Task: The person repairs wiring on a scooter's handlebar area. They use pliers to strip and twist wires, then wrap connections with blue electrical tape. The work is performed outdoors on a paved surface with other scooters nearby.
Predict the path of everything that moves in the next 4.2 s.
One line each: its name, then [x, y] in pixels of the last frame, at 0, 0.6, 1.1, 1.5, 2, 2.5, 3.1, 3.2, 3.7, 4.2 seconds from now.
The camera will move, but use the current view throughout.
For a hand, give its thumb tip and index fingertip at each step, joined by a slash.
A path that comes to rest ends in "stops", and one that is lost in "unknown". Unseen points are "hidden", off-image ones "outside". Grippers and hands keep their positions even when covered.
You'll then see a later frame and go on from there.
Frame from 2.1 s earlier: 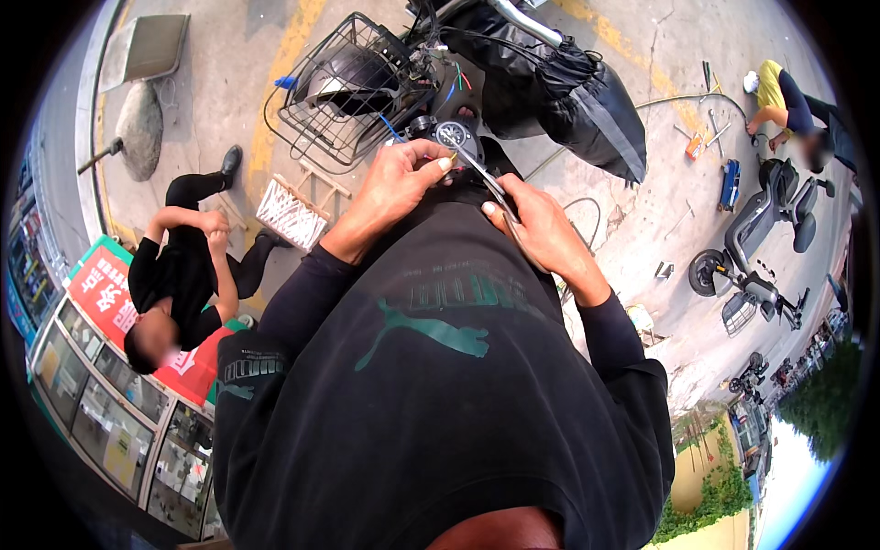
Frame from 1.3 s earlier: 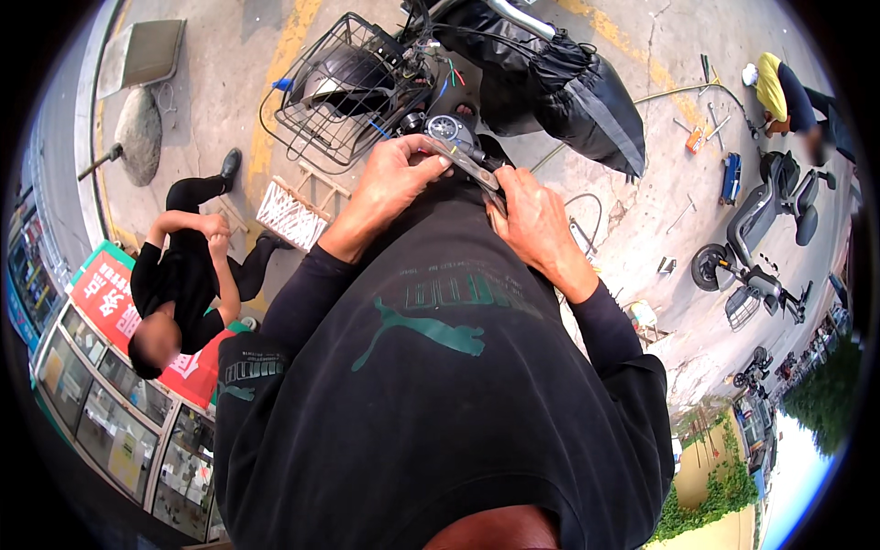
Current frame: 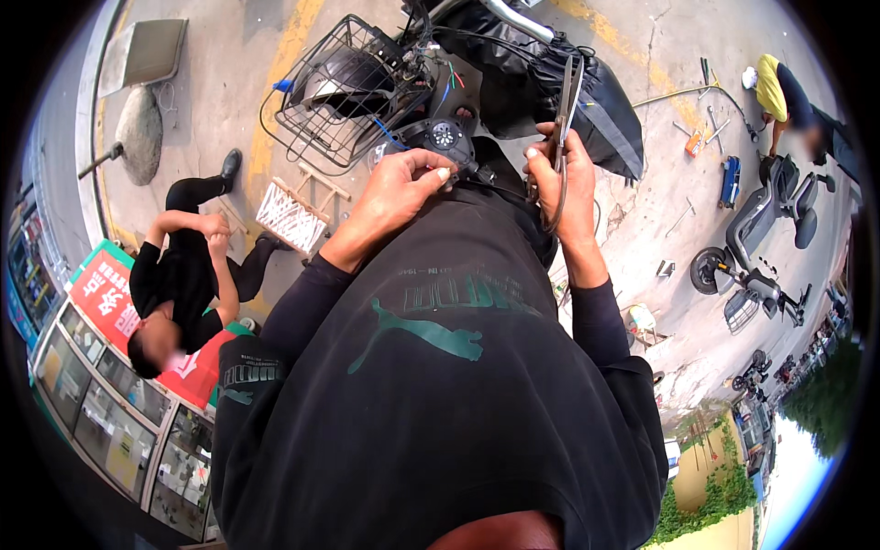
metal scissors: [562, 135] [472, 129] [482, 111] [499, 156] [482, 154] [486, 157] [486, 156] [485, 157] [476, 175] [532, 200]
black scooter headlight and gauge unit: [443, 142] [435, 136] [454, 133] [448, 120] [449, 120] [454, 121] [457, 122] [458, 123] [455, 135] [442, 127]
left hand: [444, 172]/[452, 170] [447, 168]/[458, 152] [452, 154]/[453, 151] [446, 136]/[448, 135] [443, 141]/[450, 137] [447, 141]/[452, 137] [445, 139]/[454, 137] [444, 138]/[451, 137] [441, 147]/[444, 150] [426, 136]/[430, 136]
right hand: [533, 151]/[537, 130] [456, 157]/[462, 126] [464, 137]/[467, 114] [511, 180]/[515, 148] [501, 180]/[501, 151] [495, 180]/[504, 157] [490, 178]/[503, 160] [488, 180]/[502, 162] [471, 196]/[487, 185] [524, 219]/[524, 202]

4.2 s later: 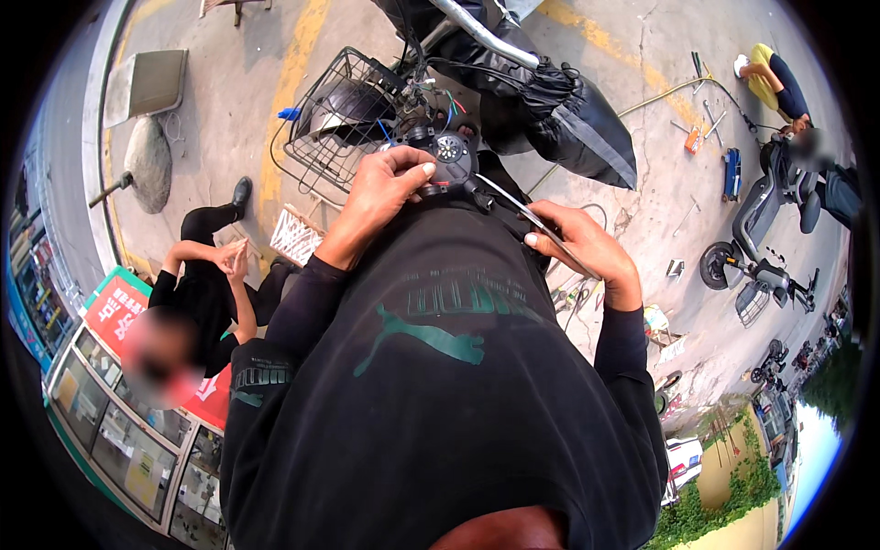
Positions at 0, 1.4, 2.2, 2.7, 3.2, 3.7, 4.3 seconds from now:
metal scissors: [533, 220] [464, 93] [451, 92] [468, 61] [469, 114] stops
black scooter headlight and gauge unit: [445, 155] [413, 126] [414, 132] hidden hidden hidden hidden
bundle of colored scooter wires: [448, 109] [413, 88] [399, 85] [409, 81] [405, 66] stops
left hand: [431, 165]/[435, 163] [404, 149]/[408, 137] [404, 126]/[413, 99] [434, 104]/[438, 100] [429, 88]/[437, 88] stops
right hand: [527, 239]/[526, 222] [446, 109]/[448, 93] [435, 115]/[439, 99] [448, 88]/[456, 74] [465, 133]/[482, 112] stops

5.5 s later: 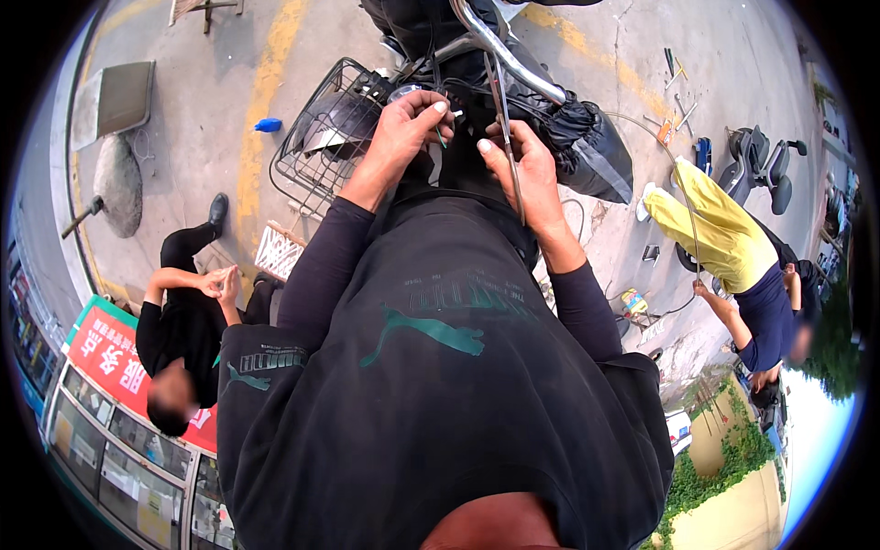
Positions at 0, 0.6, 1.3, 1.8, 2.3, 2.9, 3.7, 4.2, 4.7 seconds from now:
metal scissors: [506, 132] [471, 119] [501, 115] [499, 131] [486, 132] [488, 135] [486, 136] [475, 140] [500, 161]
bundle of colored scooter wires: [451, 111] [470, 120] [471, 116] [470, 100] [464, 97] [461, 102] [461, 102] [470, 102] [453, 110]
left hand: [444, 111]/[448, 113] [448, 110]/[445, 109] [455, 124]/[456, 111] [460, 106]/[460, 102] [459, 103]/[459, 98] [459, 108]/[458, 104] [456, 110]/[459, 108] [451, 104]/[456, 99] [429, 108]/[436, 108]
right hand: [481, 149]/[493, 137] [450, 142]/[466, 130] [472, 125]/[479, 116] [488, 144]/[507, 126] [477, 149]/[496, 134] [481, 151]/[499, 140] [480, 151]/[500, 144] [464, 148]/[481, 148] [491, 167]/[484, 178]

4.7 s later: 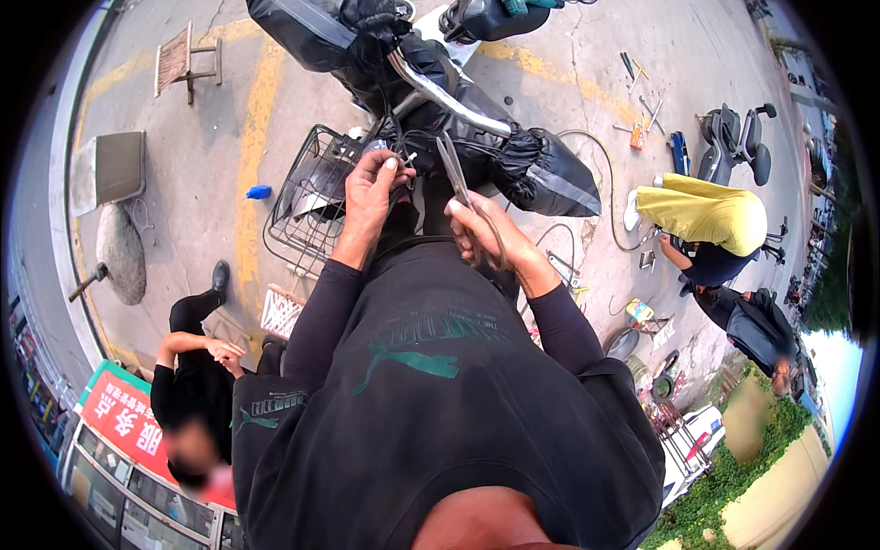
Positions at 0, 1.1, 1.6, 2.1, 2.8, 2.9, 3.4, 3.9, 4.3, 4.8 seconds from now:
metal scissors: [463, 195] outside hidden hidden hidden hidden hidden hidden hidden hidden
black scooter headlight and gauge unit: hidden hidden hidden [411, 164] [381, 214] [372, 214] [381, 238] [384, 233] [392, 229] [394, 229]
bundle of colored scooter wires: [406, 158] [375, 169] [388, 146] [385, 142] [395, 139] stops
left hand: [393, 157]/[400, 156] [343, 199]/[345, 199] [351, 168]/[357, 170] [357, 147]/[365, 149] [327, 154]/[326, 145] [320, 183]/[316, 176] [363, 214]/[356, 202] [366, 222]/[354, 221] [373, 212]/[362, 213] [370, 216]/[368, 212]
right hand: [455, 202]/[452, 214] outside [554, 46]/[535, 37] [415, 179]/[412, 147] [405, 198]/[395, 207] [394, 210]/[388, 218] [394, 241]/[390, 241] [392, 236]/[395, 234] [395, 239]/[402, 234] [404, 216]/[405, 225]

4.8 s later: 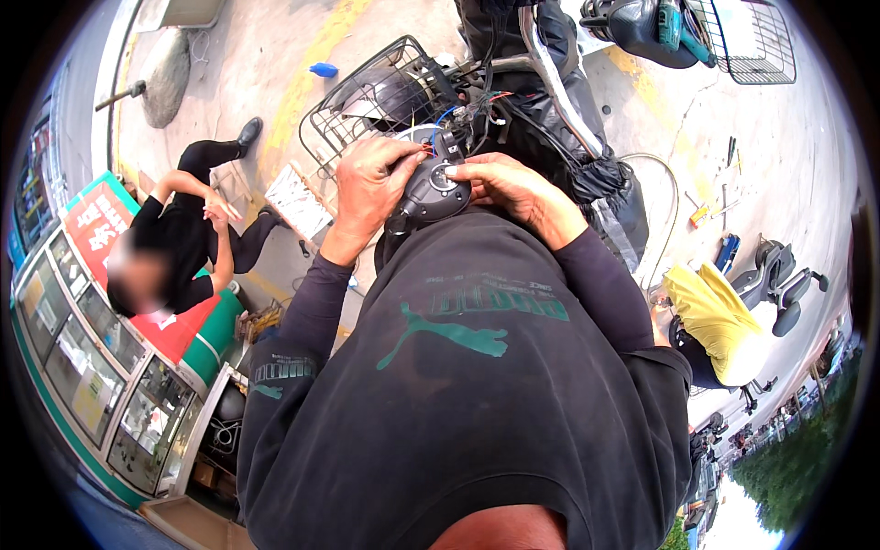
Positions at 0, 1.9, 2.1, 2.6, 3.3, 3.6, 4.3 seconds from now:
black scooter headlight and gauge unit: [432, 179] [443, 152] [453, 148] [447, 156] [464, 172] [470, 177] [478, 175]
bundle of colored scooter wires: [480, 106] [497, 116] [487, 121] [483, 128] [492, 142] [498, 143] [503, 139]
left hand: [415, 155]/[414, 150] [439, 149]/[433, 140] [443, 139]/[440, 137] [436, 146]/[434, 138] [463, 161]/[462, 155] [466, 161]/[466, 156] [480, 161]/[489, 145]
right hand: [448, 172]/[445, 179] [501, 132]/[501, 130] [482, 142]/[482, 140] [486, 150]/[490, 143] [479, 160]/[478, 156] [482, 159]/[479, 157] [495, 163]/[496, 160]

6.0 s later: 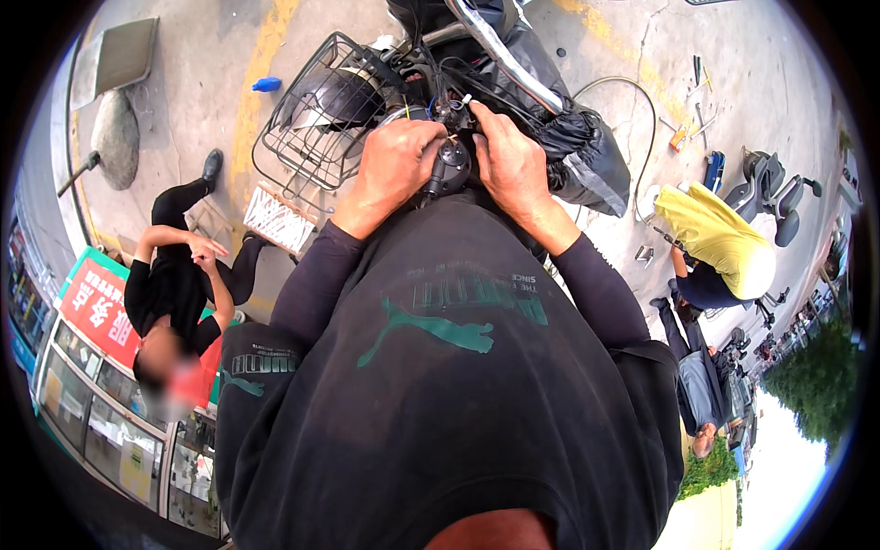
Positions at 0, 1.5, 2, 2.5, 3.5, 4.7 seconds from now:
right hand: [471, 140]/[462, 128] [472, 154]/[462, 135] [469, 152]/[463, 131] [465, 139]/[462, 124] [449, 144]/[442, 164] [463, 137]/[456, 141]

